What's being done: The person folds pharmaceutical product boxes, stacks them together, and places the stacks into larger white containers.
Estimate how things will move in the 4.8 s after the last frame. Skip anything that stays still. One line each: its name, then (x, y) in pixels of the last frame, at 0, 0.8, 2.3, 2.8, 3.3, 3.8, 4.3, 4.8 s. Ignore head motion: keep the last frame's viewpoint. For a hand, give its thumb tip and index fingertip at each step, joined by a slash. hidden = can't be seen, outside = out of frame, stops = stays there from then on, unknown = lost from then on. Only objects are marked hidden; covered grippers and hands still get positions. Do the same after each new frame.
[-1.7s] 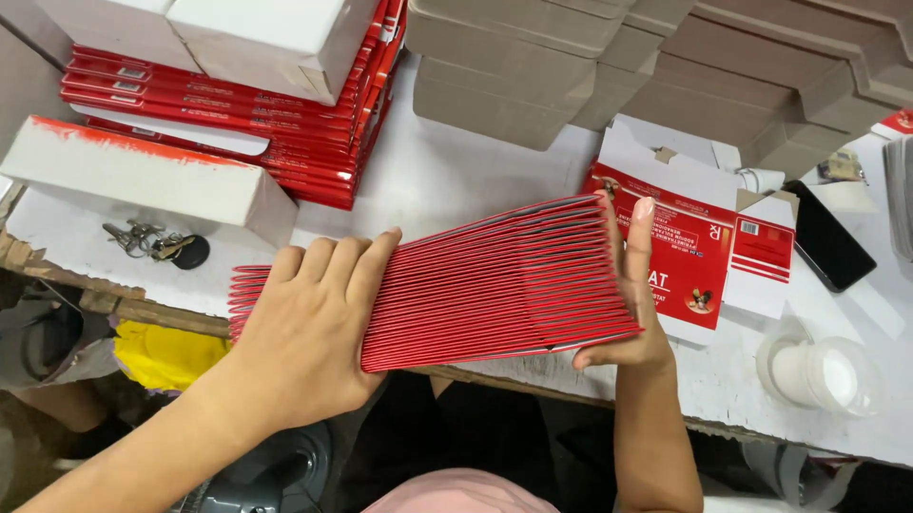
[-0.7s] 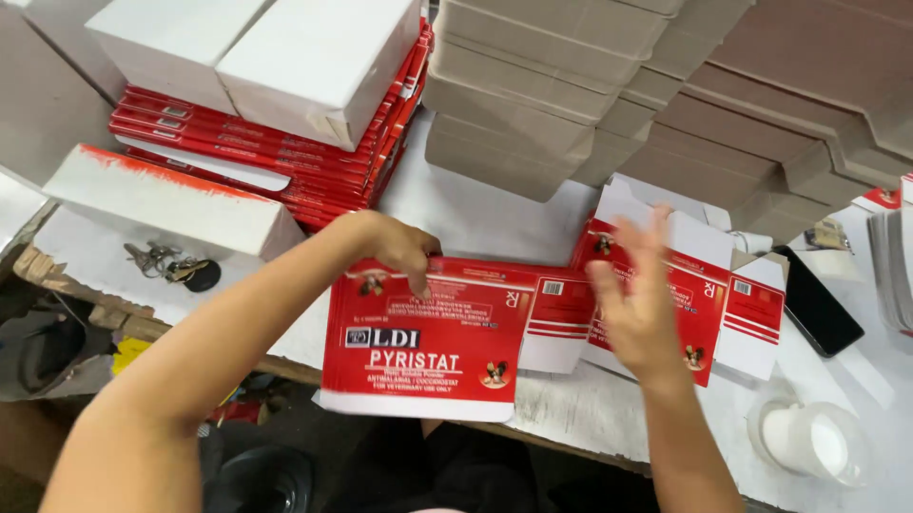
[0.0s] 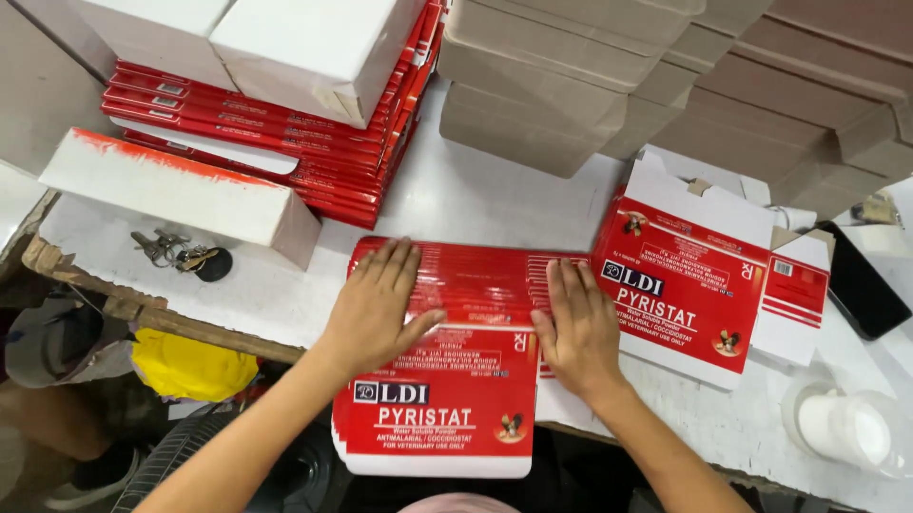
stack of folded red cartons: (456, 353) (463, 365) (527, 320) (527, 308) (529, 314) (528, 314) (518, 319) (531, 323)
white box with taped end: (311, 51) (311, 51) (311, 51) outside outside (350, 1) outside (22, 46)
left hand: (444, 316)/(409, 247) (399, 343)/(328, 286) (453, 265)/(413, 195) outside (424, 11)/outside (431, 14)/outside outside outside
right hand: (536, 309)/(557, 261) (563, 349)/(631, 296) (630, 329)/(702, 292) (628, 330)/(697, 300) (623, 325)/(694, 293) (627, 328)/(696, 297) (624, 331)/(689, 300) (628, 334)/(681, 278)

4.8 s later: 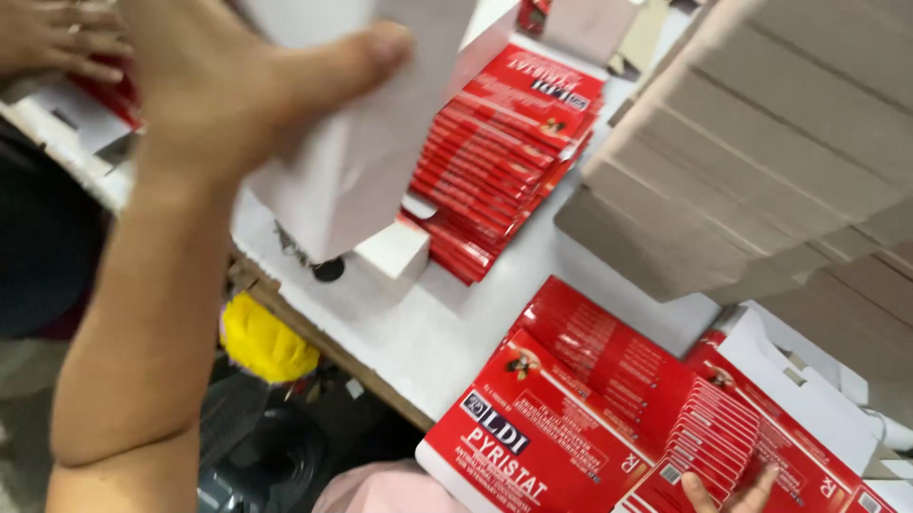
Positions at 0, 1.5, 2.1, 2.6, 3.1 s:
white box with taped end: (357, 114) (156, 151) (155, 122) (171, 150) (194, 155)
bunch of keys with black fob: (311, 258) (311, 258) (311, 258) (311, 258) (318, 229)
left hand: (384, 60)/outside (222, 219)/(88, 177) (254, 213)/(149, 181) (260, 238)/(175, 213) (339, 252)/(317, 253)
right hand: (687, 467)/(762, 431) (690, 465)/(757, 435) (693, 469)/(763, 450) (695, 470)/(765, 450) (701, 475)/(772, 460)

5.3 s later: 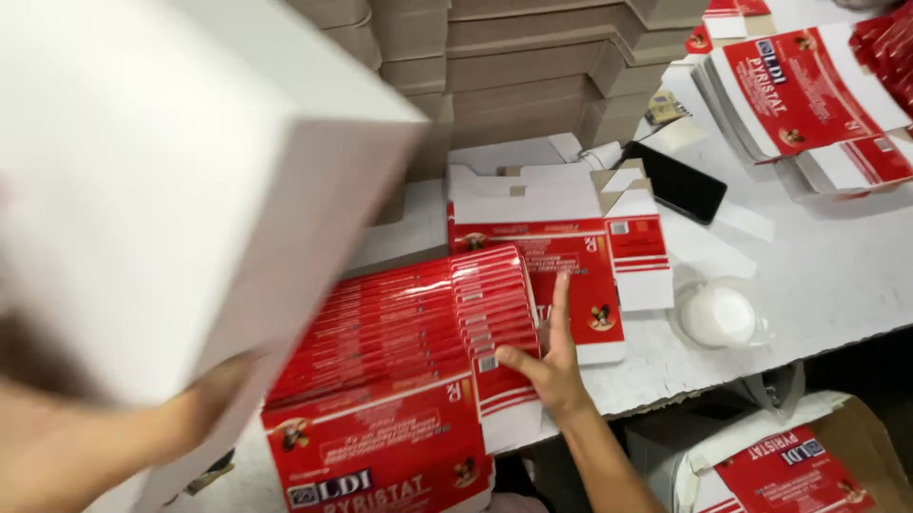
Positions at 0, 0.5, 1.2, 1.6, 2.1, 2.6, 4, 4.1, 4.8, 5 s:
stack of folded red cartons: (399, 385) (444, 374) (487, 364) (476, 352) (57, 373) outside outside outside outside outside
plain white box: hidden (501, 183) (504, 209) stops

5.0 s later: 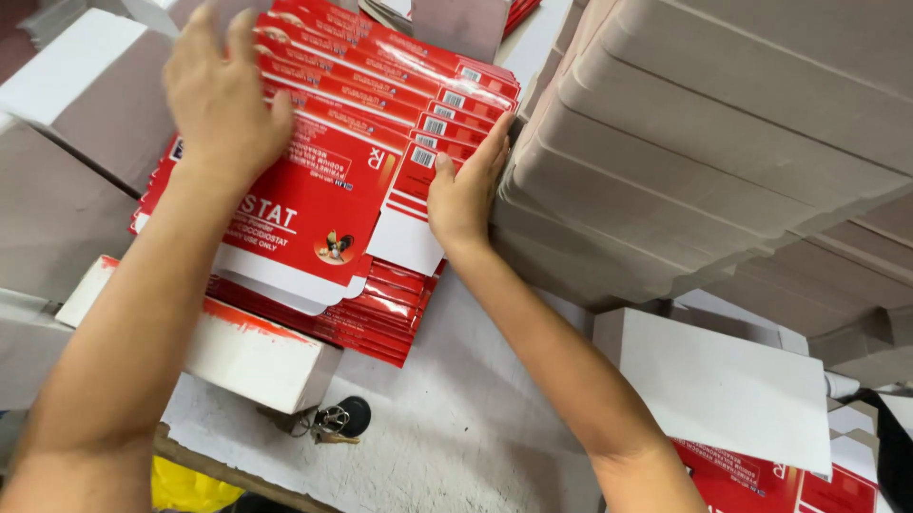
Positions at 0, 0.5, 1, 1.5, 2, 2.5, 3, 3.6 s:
stack of folded red cartons: (328, 157) (354, 153) (355, 160) (319, 155) (216, 199) (292, 153) (290, 170) (401, 174)
plain white box: (716, 389) (716, 389) (700, 399) (643, 426) (306, 164) (371, 100) (370, 118) (323, 88)
left hand: (294, 95)/(245, 18) (380, 107)/(353, 49) (381, 113)/(352, 54) (351, 92)/(335, 47) (309, 71)/(296, 31) (266, 46)/(277, 29) (302, 88)/(301, 55) outside/(276, 26)
right hand: (442, 156)/(514, 113) (477, 353)/(497, 266) (702, 467)/(733, 327) (645, 493)/(659, 348) (320, 254)/(452, 72) (301, 105)/(396, 3) (287, 133)/(378, 24) (503, 356)/(552, 273)

